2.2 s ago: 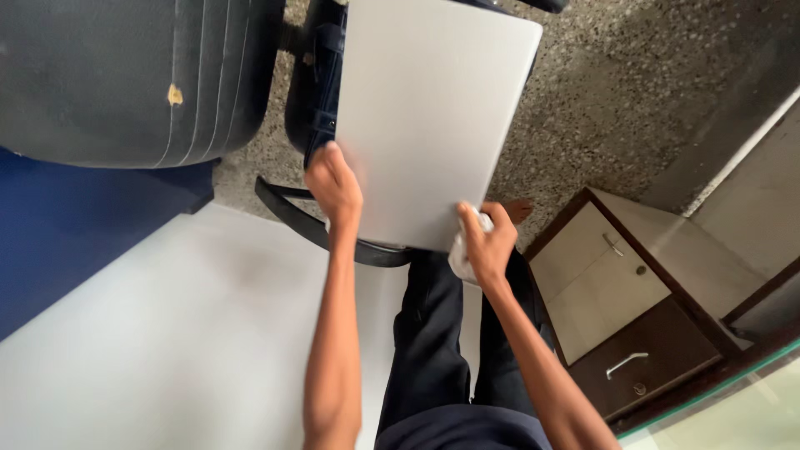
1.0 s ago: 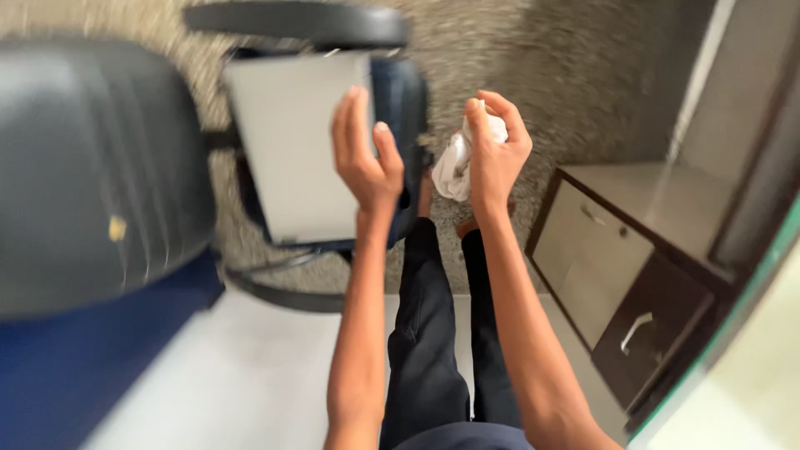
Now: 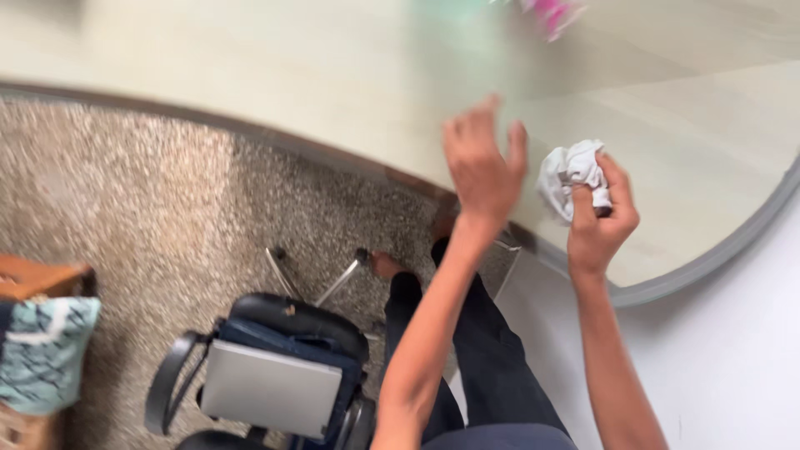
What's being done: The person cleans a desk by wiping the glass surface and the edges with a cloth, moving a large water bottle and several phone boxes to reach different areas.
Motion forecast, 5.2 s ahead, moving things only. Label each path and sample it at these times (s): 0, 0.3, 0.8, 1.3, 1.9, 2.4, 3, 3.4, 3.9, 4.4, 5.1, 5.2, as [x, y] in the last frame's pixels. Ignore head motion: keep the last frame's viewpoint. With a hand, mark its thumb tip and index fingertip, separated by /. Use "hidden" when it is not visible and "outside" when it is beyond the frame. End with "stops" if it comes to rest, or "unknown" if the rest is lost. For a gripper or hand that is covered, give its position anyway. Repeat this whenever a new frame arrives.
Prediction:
crumpled white cloth: [572, 177] [589, 145] [592, 141] [474, 260] [272, 345] [239, 346] [282, 339] [435, 294] [479, 249] [590, 85] [612, 124] [617, 82]
pink and white artificial flowers: [550, 13] [550, 13] outside [420, 246] [200, 418] [191, 406] [189, 449] [189, 449] [189, 449] hidden hidden hidden
left hand: [518, 125]/[498, 96] [524, 12]/outside [538, 22]/[508, 9] [429, 252]/[410, 248] [227, 391]/[224, 398] [223, 383]/[212, 390] [270, 368]/[268, 360] [399, 292]/[397, 281] [475, 178]/[480, 163] [495, 162]/[500, 146] [489, 161]/[498, 138] [488, 161]/[498, 139]
right hand: [580, 184]/[597, 156] [601, 149]/[611, 123] [604, 134]/[612, 111] [480, 233]/[472, 207] [263, 340]/[248, 330] [231, 341]/[218, 331] [283, 337]/[288, 321] [443, 295]/[453, 286] [482, 261]/[473, 241] [592, 95]/[598, 73] [614, 130]/[622, 118] [620, 96]/[625, 71]

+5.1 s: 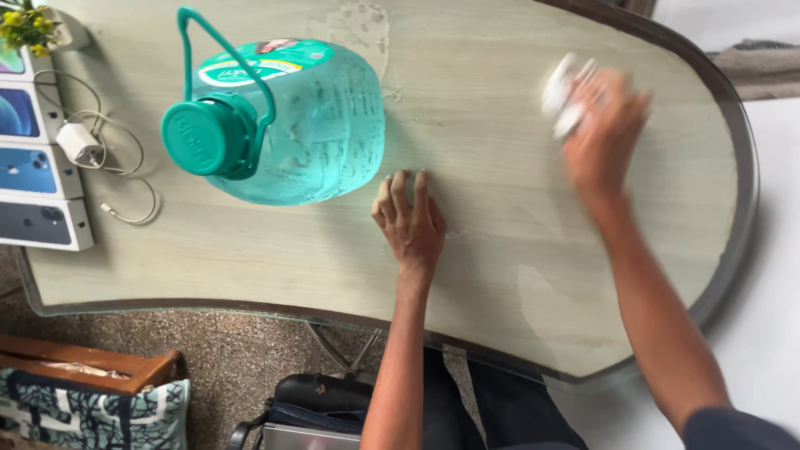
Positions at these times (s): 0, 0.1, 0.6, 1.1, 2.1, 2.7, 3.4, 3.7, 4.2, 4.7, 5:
crumpled white cloth: [569, 96] [562, 37] [463, 172] outside [528, 61] [566, 2] [644, 20] outside [689, 29] outside outside
left hand: [423, 196]/[422, 171] [423, 197]/[422, 172] [425, 191]/[416, 165] [426, 194]/[421, 168] [426, 191]/[417, 160] [487, 72]/[505, 22] [483, 45]/outside [495, 31]/outside [483, 38]/outside [483, 30]/outside [483, 30]/outside
right hand: [575, 103]/[579, 85] [574, 52]/[567, 20] [470, 182]/[456, 164] outside [533, 86]/[522, 47] [561, 25]/outside [643, 32]/outside outside [687, 42]/[667, 24] outside outside

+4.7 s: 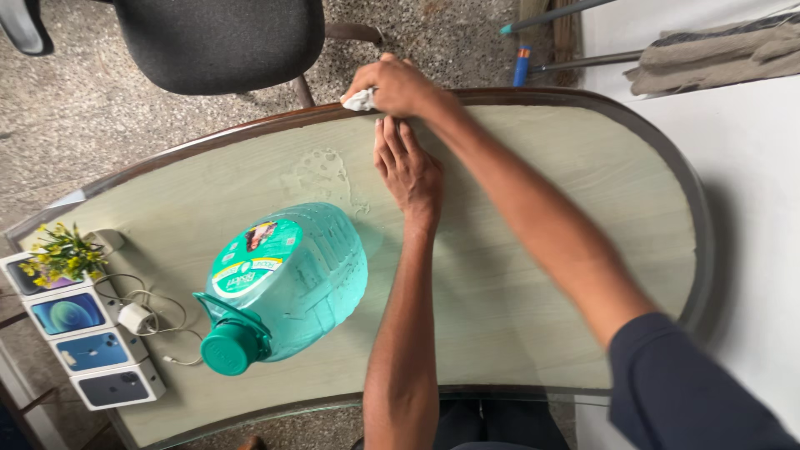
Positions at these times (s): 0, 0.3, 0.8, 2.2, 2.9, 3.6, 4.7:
crumpled white cloth: [364, 99] [482, 86] [470, 105] [523, 124] [613, 115] [625, 137] [649, 135]
left hand: [412, 149]/[399, 121] [411, 151]/[400, 116] [448, 146]/[443, 109] [442, 152]/[444, 114] [435, 146]/[445, 109] [433, 146]/[445, 108] [441, 142]/[453, 104]
right hand: [373, 93]/[346, 99] [497, 80]/[468, 83] [473, 126]/[465, 96] [510, 144]/[498, 130] [594, 128]/[593, 103] [617, 151]/[613, 129] [641, 136]/[641, 122]

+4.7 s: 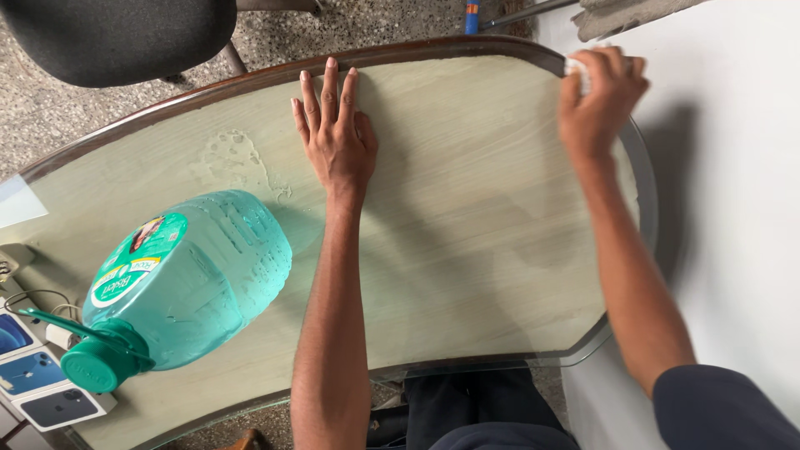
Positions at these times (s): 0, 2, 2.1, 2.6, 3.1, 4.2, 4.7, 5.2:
crumpled white cloth: [580, 72] [436, 317] [466, 319] [504, 321] [504, 342] [438, 286] [422, 285] [422, 272]
large turquoise water bottle: [185, 283] [185, 283] [185, 283] [185, 283] [185, 283] [185, 283] [185, 283] [217, 265]
left hand: [350, 114]/[352, 68] [413, 208]/[407, 184] [413, 246]/[414, 225] [398, 313]/[384, 291] [406, 308]/[398, 285] [335, 354]/[314, 341] [199, 385]/[91, 362] [91, 324]/[69, 333]
right hand: [572, 76]/[569, 59] [424, 335]/[414, 316] [448, 333]/[447, 312] [479, 330]/[497, 306] [488, 355]/[488, 334] [419, 304]/[418, 281] [402, 298]/[401, 276] [405, 289]/[399, 266]

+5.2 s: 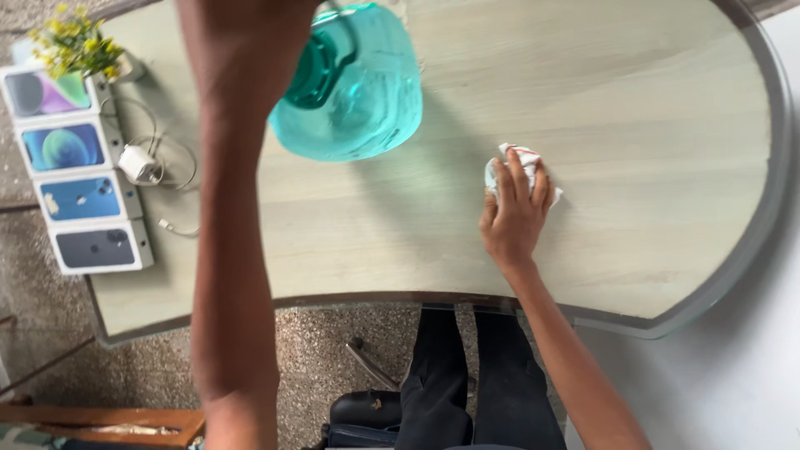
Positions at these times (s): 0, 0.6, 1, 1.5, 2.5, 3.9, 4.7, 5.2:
crumpled white cloth: [518, 175] [527, 163] [535, 191] [563, 294] [538, 278] [542, 273] [546, 327] [403, 321]
large turquoise water bottle: [348, 85] [387, 102] [463, 143] [593, 167] [643, 183] [668, 217] stops
left hand: outside [366, 11]/[373, 46] [514, 90]/[515, 118] [764, 149]/outside outside [366, 272]/[369, 260] [375, 269]/[373, 257] [360, 271]/[363, 258]
right hand: [491, 193]/[497, 163] [500, 183]/[507, 150] [513, 207]/[529, 183] [503, 288]/[516, 270] [525, 296]/[530, 269] [530, 272]/[537, 255] [540, 322]/[546, 310] [401, 324]/[399, 321]

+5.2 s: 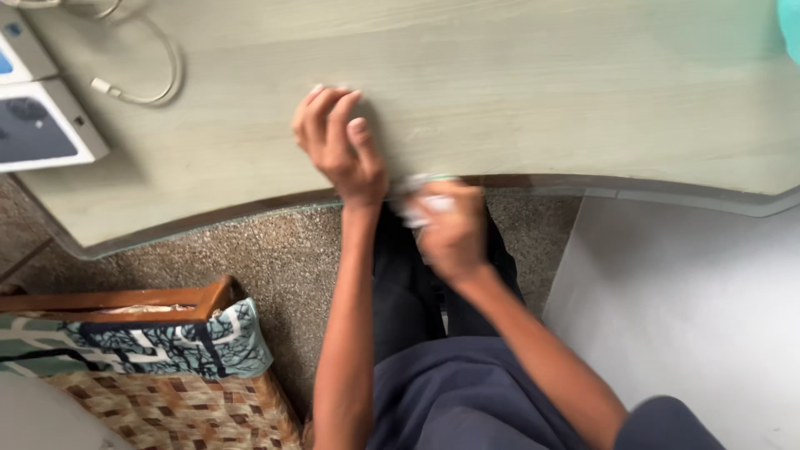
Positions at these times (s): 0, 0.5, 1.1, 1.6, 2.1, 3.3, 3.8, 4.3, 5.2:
crumpled white cloth: [422, 200] [404, 207] [327, 134] [359, 70] [334, 75] [317, 46] [325, 86] [326, 83] [323, 70]
left hand: [357, 119]/[355, 101] [308, 155]/[317, 128] [197, 179]/[199, 146] [291, 20]/outside outside outside outside outside outside
right hand: [419, 206]/[417, 201] [410, 213]/[399, 185] [341, 133]/[333, 101] [342, 98]/[349, 49] [340, 107]/[332, 43] [323, 82]/[307, 7] [324, 83]/[320, 43] [324, 100]/[317, 47] [331, 100]/[319, 38]

